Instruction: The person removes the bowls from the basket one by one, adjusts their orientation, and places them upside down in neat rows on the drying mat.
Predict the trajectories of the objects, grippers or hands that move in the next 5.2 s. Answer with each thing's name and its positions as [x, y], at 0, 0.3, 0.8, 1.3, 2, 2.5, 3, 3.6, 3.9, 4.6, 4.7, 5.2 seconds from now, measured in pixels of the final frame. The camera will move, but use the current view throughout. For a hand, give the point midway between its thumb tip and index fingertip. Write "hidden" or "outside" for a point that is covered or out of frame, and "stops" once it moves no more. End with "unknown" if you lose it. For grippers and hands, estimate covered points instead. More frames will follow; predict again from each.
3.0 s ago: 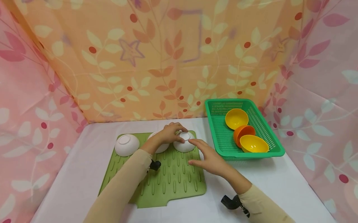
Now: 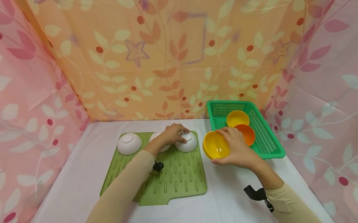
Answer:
yellow bowl: [216, 146] [203, 154] [193, 163] [189, 165] [186, 165] [184, 163] [182, 161] [182, 159] [180, 160] [134, 161] [129, 164] [122, 173]
left hand: [188, 137] [187, 138] [181, 136] [168, 158] [177, 170] [177, 165] [173, 167] [171, 163] [170, 163] [124, 164] [119, 166] [112, 175]
right hand: [213, 147] [200, 155] [190, 163] [187, 166] [184, 167] [183, 165] [190, 156] [187, 159] [185, 160] [138, 161] [133, 164] [126, 173]

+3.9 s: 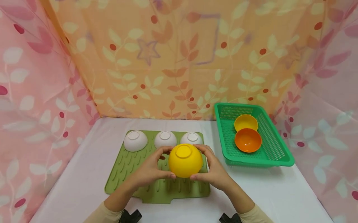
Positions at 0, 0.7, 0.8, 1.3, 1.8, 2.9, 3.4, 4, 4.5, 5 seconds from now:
yellow bowl: [185, 160] [140, 159] [135, 161] [128, 169] stops
orange bowl: [248, 141] [248, 141] [248, 141] [248, 141] [248, 141] [248, 141] [248, 141] [247, 139] [243, 139] [242, 135]
left hand: [175, 163] [130, 160] [125, 163] [117, 171] [118, 169] [127, 166] stops
right hand: [190, 161] [144, 159] [139, 161] [131, 170] [131, 170] [136, 165] [197, 138] [244, 137] stops

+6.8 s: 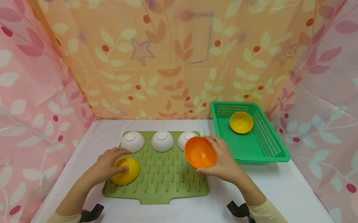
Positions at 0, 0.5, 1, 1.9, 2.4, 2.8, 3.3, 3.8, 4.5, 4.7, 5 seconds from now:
orange bowl: [200, 153] [192, 160] [190, 160] [180, 155] [183, 160] [183, 159] [182, 162] [167, 163] [158, 167] stops
left hand: [129, 162] [164, 159] [177, 164] [173, 161] [175, 167] [172, 160] [173, 166] [159, 165] [151, 169] stops
right hand: [199, 154] [190, 161] [188, 161] [193, 153] [189, 159] [190, 160] [188, 163] [173, 165] [163, 168] stops

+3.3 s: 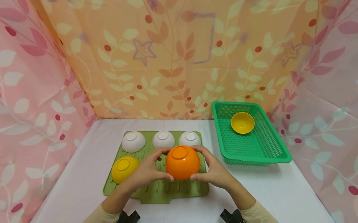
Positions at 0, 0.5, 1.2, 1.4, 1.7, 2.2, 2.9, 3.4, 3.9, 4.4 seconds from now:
orange bowl: [182, 162] [168, 163] [159, 167] [159, 168] stops
left hand: [174, 166] [160, 165] [152, 168] [152, 170] [153, 170] [157, 163] [160, 165] stops
right hand: [189, 163] [173, 165] [164, 167] [163, 169] [163, 169] [164, 169] [166, 165] [223, 120] [243, 122] [245, 122]

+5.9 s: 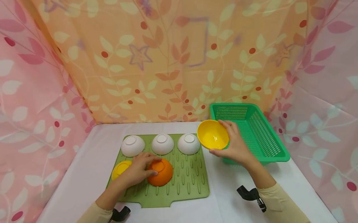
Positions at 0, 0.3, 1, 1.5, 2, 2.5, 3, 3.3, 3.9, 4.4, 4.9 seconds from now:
yellow bowl: [213, 135] [199, 150] [191, 161] [186, 165] [183, 169] [178, 164] [180, 167] [181, 168] [180, 167] [185, 167] [191, 168]
left hand: [159, 168] [158, 167] [159, 167] [170, 167] [172, 170] [171, 172] [172, 175] [173, 176] [170, 170] [177, 170] [183, 169]
right hand: [214, 136] [200, 152] [192, 162] [188, 167] [185, 171] [189, 160] [187, 165] [187, 167] [187, 166] [192, 168] [196, 169]

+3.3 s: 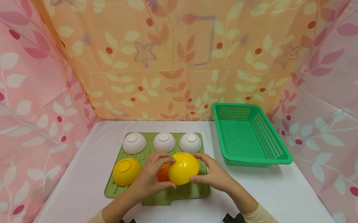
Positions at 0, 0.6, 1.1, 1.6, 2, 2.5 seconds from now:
yellow bowl: [183, 168] [183, 166] [188, 167] [193, 167] stops
left hand: [175, 175] [172, 169] [179, 170] [185, 168] stops
right hand: [189, 167] [189, 166] [194, 168] [198, 169] stops

